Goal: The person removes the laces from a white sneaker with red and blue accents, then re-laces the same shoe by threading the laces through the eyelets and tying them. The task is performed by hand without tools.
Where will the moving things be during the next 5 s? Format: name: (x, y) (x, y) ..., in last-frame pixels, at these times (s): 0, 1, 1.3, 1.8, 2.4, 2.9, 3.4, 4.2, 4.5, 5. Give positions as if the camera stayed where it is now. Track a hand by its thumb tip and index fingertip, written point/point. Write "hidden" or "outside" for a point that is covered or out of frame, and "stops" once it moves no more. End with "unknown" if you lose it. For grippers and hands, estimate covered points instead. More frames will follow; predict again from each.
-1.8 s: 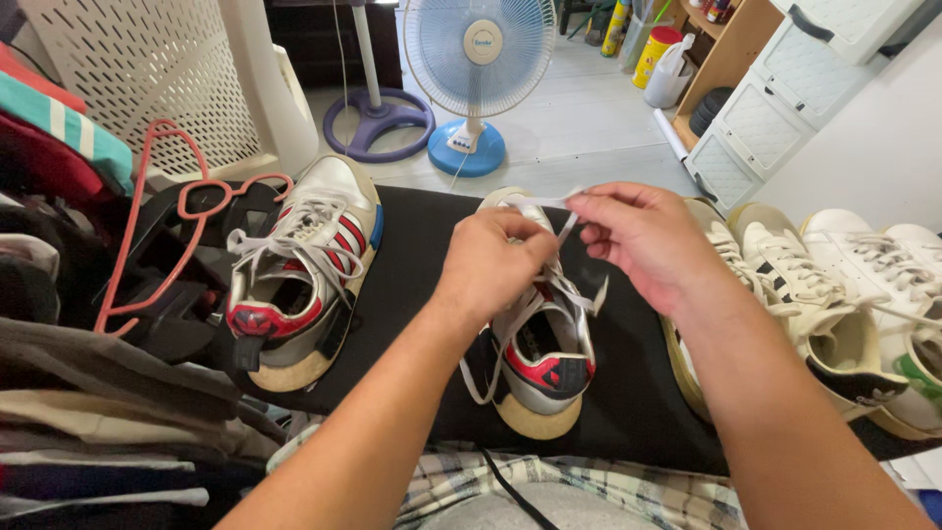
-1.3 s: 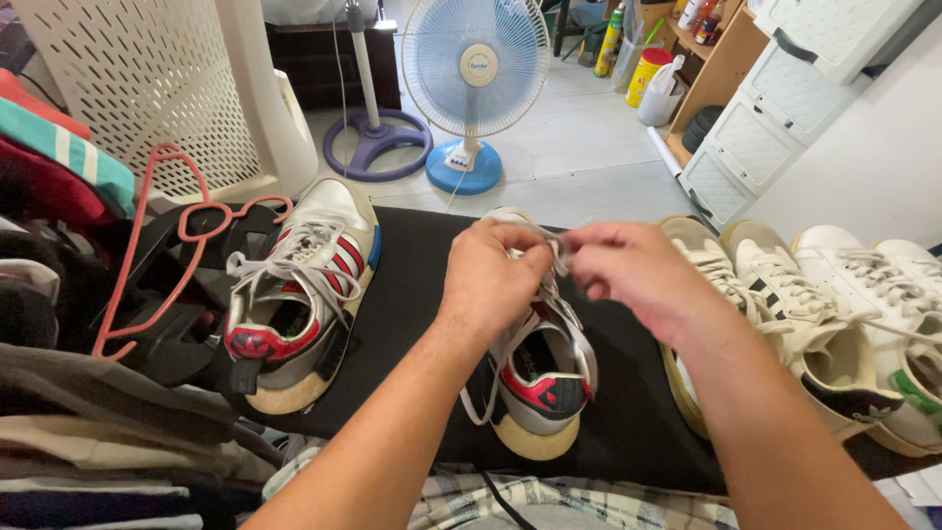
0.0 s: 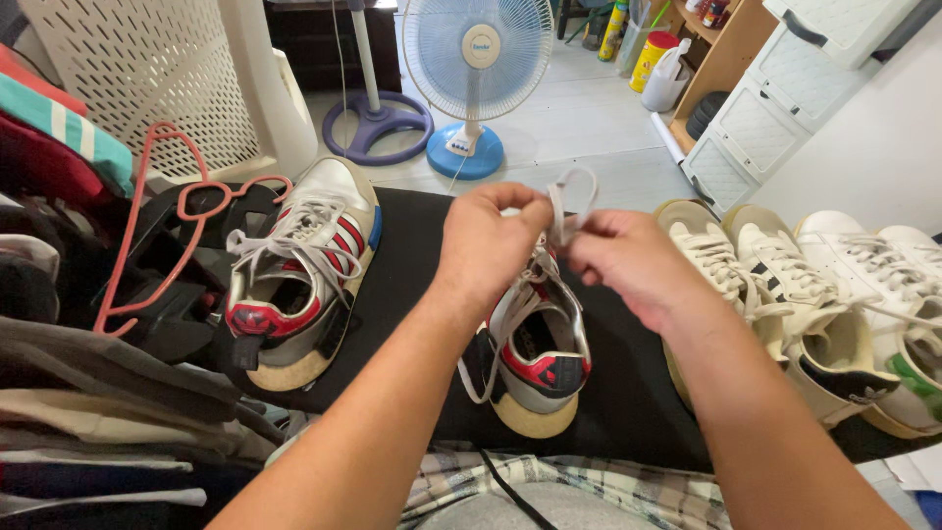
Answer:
white shoelace: (551, 243) (527, 269) (528, 270) (522, 273) (528, 273) (535, 281) (527, 276) (531, 265) (527, 269) (529, 259)
left hand: (545, 207)/(547, 208) (499, 267)/(514, 243) (508, 260)/(501, 256) (509, 256)/(506, 260) (509, 273)/(521, 258) (524, 257)/(515, 251) (521, 240)/(516, 244) (518, 249)/(514, 245) (518, 219)/(513, 218) (514, 220)/(515, 216)
right hand: (563, 244)/(553, 239) (557, 254)/(547, 221) (561, 248)/(548, 226) (539, 262)/(531, 237) (558, 259)/(544, 260) (560, 259)/(547, 261) (533, 251)/(523, 238) (535, 239)/(530, 235) (535, 255)/(530, 247) (532, 224)/(526, 233)

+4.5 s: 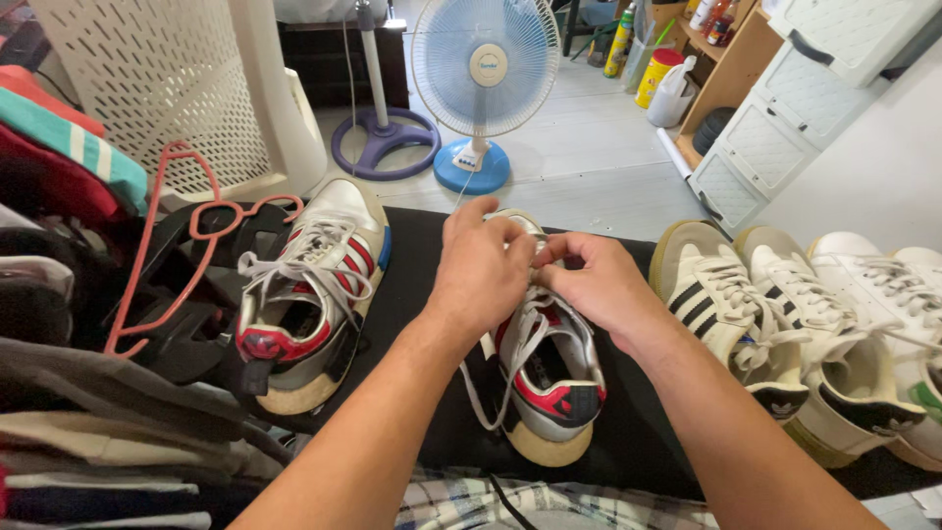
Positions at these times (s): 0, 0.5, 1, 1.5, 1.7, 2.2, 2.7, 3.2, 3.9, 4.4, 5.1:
white shoelace: (536, 291) (538, 282) (537, 275) (532, 282) (537, 273) (531, 275) (533, 272) (552, 272) (532, 285) (529, 276) (518, 268)
left hand: (527, 242)/(522, 240) (523, 243)/(523, 239) (527, 250)/(518, 251) (528, 235)/(521, 225) (523, 272)/(519, 262) (519, 239)/(512, 233) (521, 216)/(518, 209) (540, 268)/(532, 254) (523, 244)/(514, 251) (520, 230)/(512, 236) (414, 189)/(425, 200)
right hand: (544, 277)/(539, 268) (541, 247)/(535, 255) (542, 256)/(531, 248) (533, 258)/(536, 265) (547, 235)/(546, 230) (537, 248)/(533, 245) (544, 238)/(541, 233) (560, 222)/(558, 207) (549, 275)/(548, 269) (542, 288)/(548, 287) (528, 272)/(532, 250)

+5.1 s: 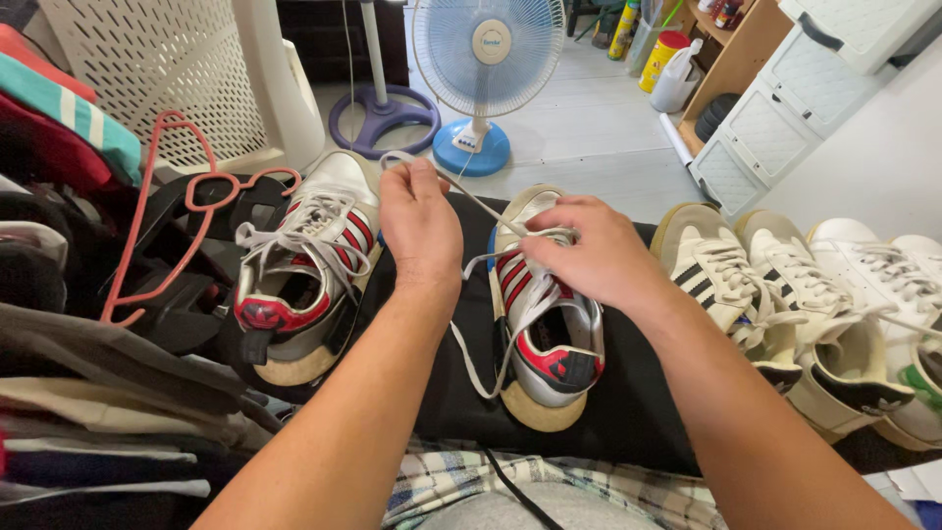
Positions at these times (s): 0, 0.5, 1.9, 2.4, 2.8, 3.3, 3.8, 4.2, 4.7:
white sneaker with red and blue accents: (546, 308) (542, 314) (549, 311) (545, 319) stops
white shoelace: (521, 243) (526, 252) (552, 265) (544, 268) (543, 281) stops
left hand: (418, 160)/(429, 172) (539, 234)/(524, 228) (533, 269)/(526, 276) (515, 223)/(506, 196) (532, 250)/(540, 239) (541, 258)/(545, 241) (540, 247)/(537, 242) (544, 248)/(541, 242) (559, 246)/(551, 250)
right hand: (532, 247)/(535, 225) (520, 191)/(511, 187) (583, 291)/(565, 250) (568, 251)/(565, 240) (550, 253)/(561, 252) (555, 237)/(553, 253) (559, 257)/(555, 249) (559, 221)/(557, 229) (574, 214)/(571, 207)

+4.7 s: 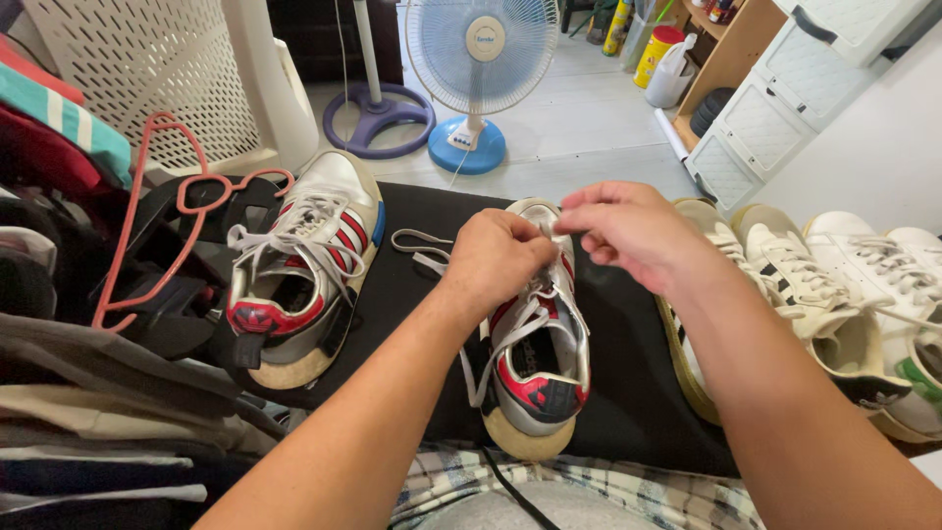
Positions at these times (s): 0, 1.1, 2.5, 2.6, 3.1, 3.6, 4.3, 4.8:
white shoelace: (542, 283) (552, 264) (548, 266) (545, 258) (544, 259) (547, 214) (530, 258) (535, 273)
left hand: (552, 251)/(544, 254) (562, 239)/(549, 245) (558, 198)/(545, 200) (553, 178)/(540, 184) (516, 216)/(518, 229) (571, 249)/(556, 237) (498, 153)/(483, 181) (514, 238)/(496, 232)
right hand: (567, 217)/(565, 210) (571, 247)/(562, 230) (556, 258)/(557, 262) (561, 249)/(552, 259) (561, 231)/(554, 234) (568, 172)/(561, 198) (563, 248)/(562, 243) (564, 250)/(558, 235)

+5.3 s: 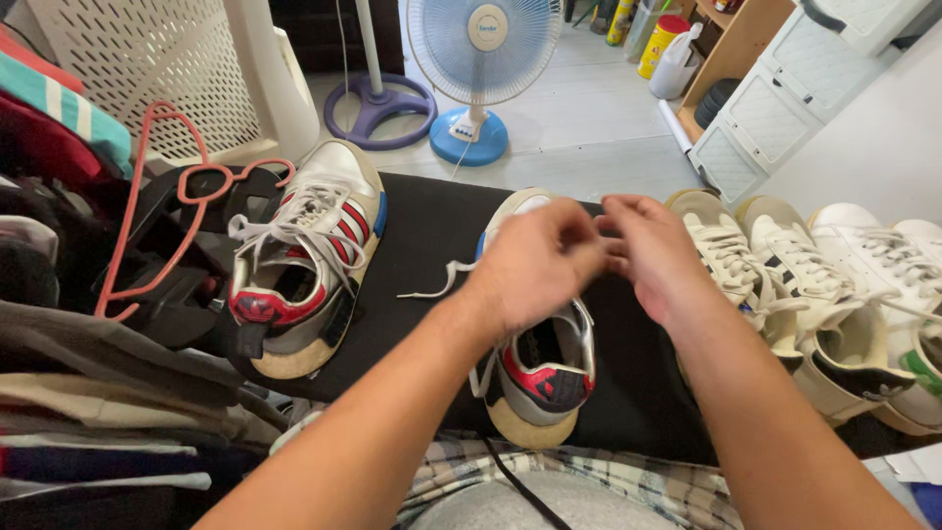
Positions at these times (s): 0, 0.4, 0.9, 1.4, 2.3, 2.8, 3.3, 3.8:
white shoelace: (567, 272) (579, 281) (550, 266) (546, 270) (544, 260) (541, 265) (543, 250) (535, 264)
left hand: (607, 248)/(593, 240) (569, 232)/(559, 239) (511, 246)/(517, 236) (521, 249)/(523, 248) (518, 242)/(518, 237) (521, 187)/(512, 191) (519, 240)/(517, 241) (518, 208)/(509, 210)
right hand: (612, 201)/(604, 201) (579, 229)/(584, 229) (578, 228)/(573, 231) (549, 229)/(540, 216) (549, 205)/(540, 210) (535, 241)/(528, 234) (552, 193)/(550, 203) (528, 234)/(524, 225)

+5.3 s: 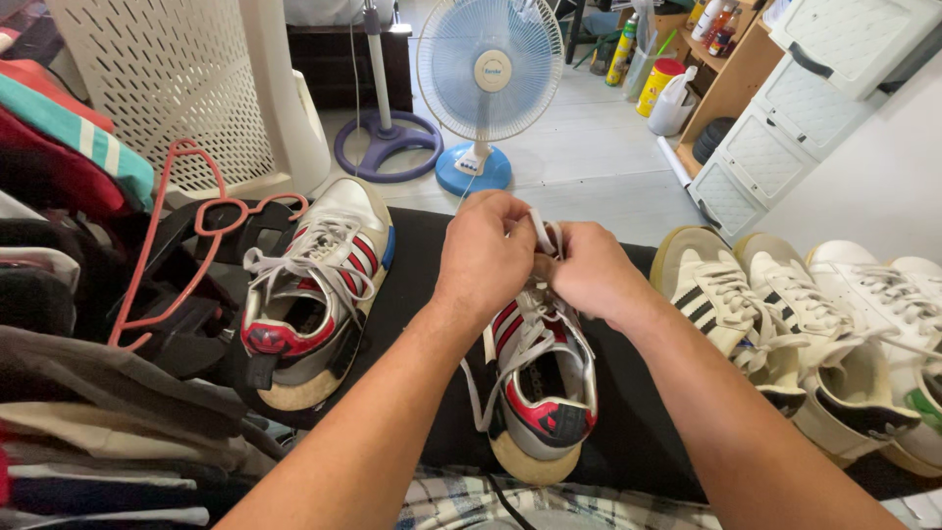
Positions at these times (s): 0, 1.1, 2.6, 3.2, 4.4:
white shoelace: (537, 291) (534, 278) (561, 288) (547, 286) (554, 296)
left hand: (524, 221)/(522, 217) (515, 217)/(511, 202) (517, 274)/(521, 271) (537, 212)/(539, 208) (542, 268)/(531, 258)
right hand: (527, 263)/(527, 259) (539, 245)/(528, 241) (647, 244)/(680, 239) (565, 238)/(550, 234) (558, 263)/(548, 263)

